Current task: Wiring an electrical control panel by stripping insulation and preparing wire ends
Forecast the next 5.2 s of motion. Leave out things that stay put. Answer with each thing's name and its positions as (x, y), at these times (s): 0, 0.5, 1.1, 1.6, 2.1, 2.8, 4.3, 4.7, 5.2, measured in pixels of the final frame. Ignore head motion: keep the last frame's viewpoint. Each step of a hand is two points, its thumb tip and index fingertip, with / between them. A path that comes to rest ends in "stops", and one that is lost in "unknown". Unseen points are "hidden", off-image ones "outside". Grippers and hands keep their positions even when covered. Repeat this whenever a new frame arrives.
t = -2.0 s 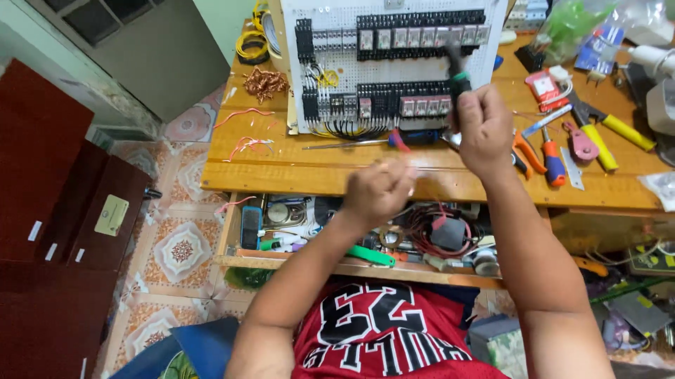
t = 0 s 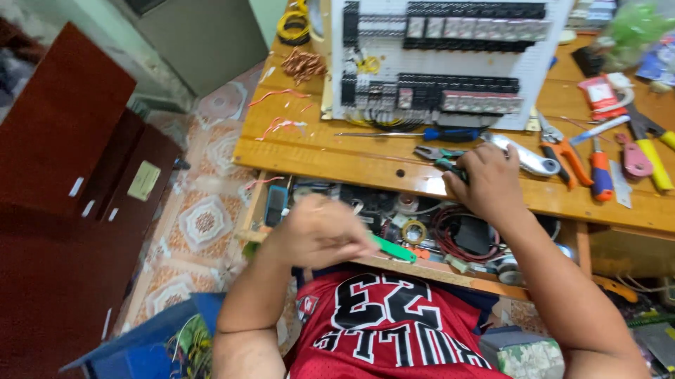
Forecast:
green-handled pliers: (445, 160) (454, 153) (454, 153) (454, 153) (454, 153) (454, 153) (445, 155) (454, 141) (452, 151)
long red wire with stripped copper end: hidden (194, 277) (209, 235) (237, 210) (384, 158) (461, 136) (428, 152) (417, 186) (421, 133)
left hand: (371, 250)/(347, 257) (126, 360)/(100, 357) (136, 253)/(146, 262) (218, 244)/(195, 244) (369, 142)/(336, 164) (461, 125)/(425, 149) (393, 130)/(372, 156) (389, 124)/(368, 157) (427, 131)/(405, 166)
right hand: (447, 174)/(462, 166) (317, 189)/(329, 146) (303, 197)/(313, 152) (274, 164)/(272, 131) (393, 161)/(381, 168) (462, 153)/(450, 148) (453, 173)/(467, 164) (461, 157)/(472, 154) (459, 168)/(461, 170)

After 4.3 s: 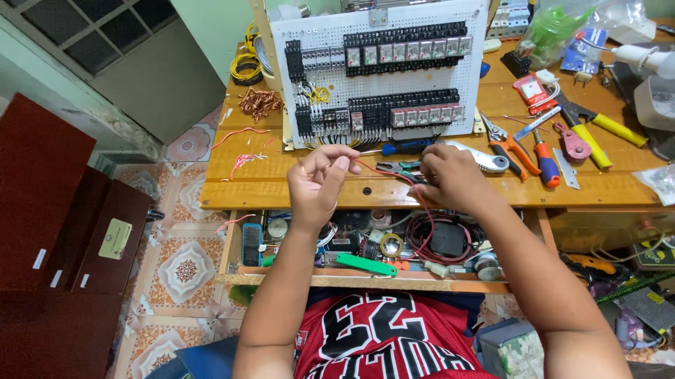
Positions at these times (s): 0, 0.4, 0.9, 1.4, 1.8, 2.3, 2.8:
green-handled pliers: (406, 169) (412, 156) (409, 167) (407, 167) (411, 166) (422, 161) (410, 158)
long red wire with stripped copper end: (384, 174) (379, 208) (376, 157) (385, 150) (390, 146) (392, 140) (338, 171)
left hand: (348, 158)/(333, 186) (342, 154)/(329, 188) (378, 155)/(364, 191) (385, 154)/(375, 187) (390, 149)/(380, 183) (396, 150)/(379, 176) (406, 168)/(397, 180)
right hand: (417, 186)/(428, 175) (421, 169)/(431, 165) (418, 182)/(421, 183) (420, 182)/(423, 187) (424, 177)/(420, 190) (433, 167)/(429, 185) (423, 170)/(424, 181)

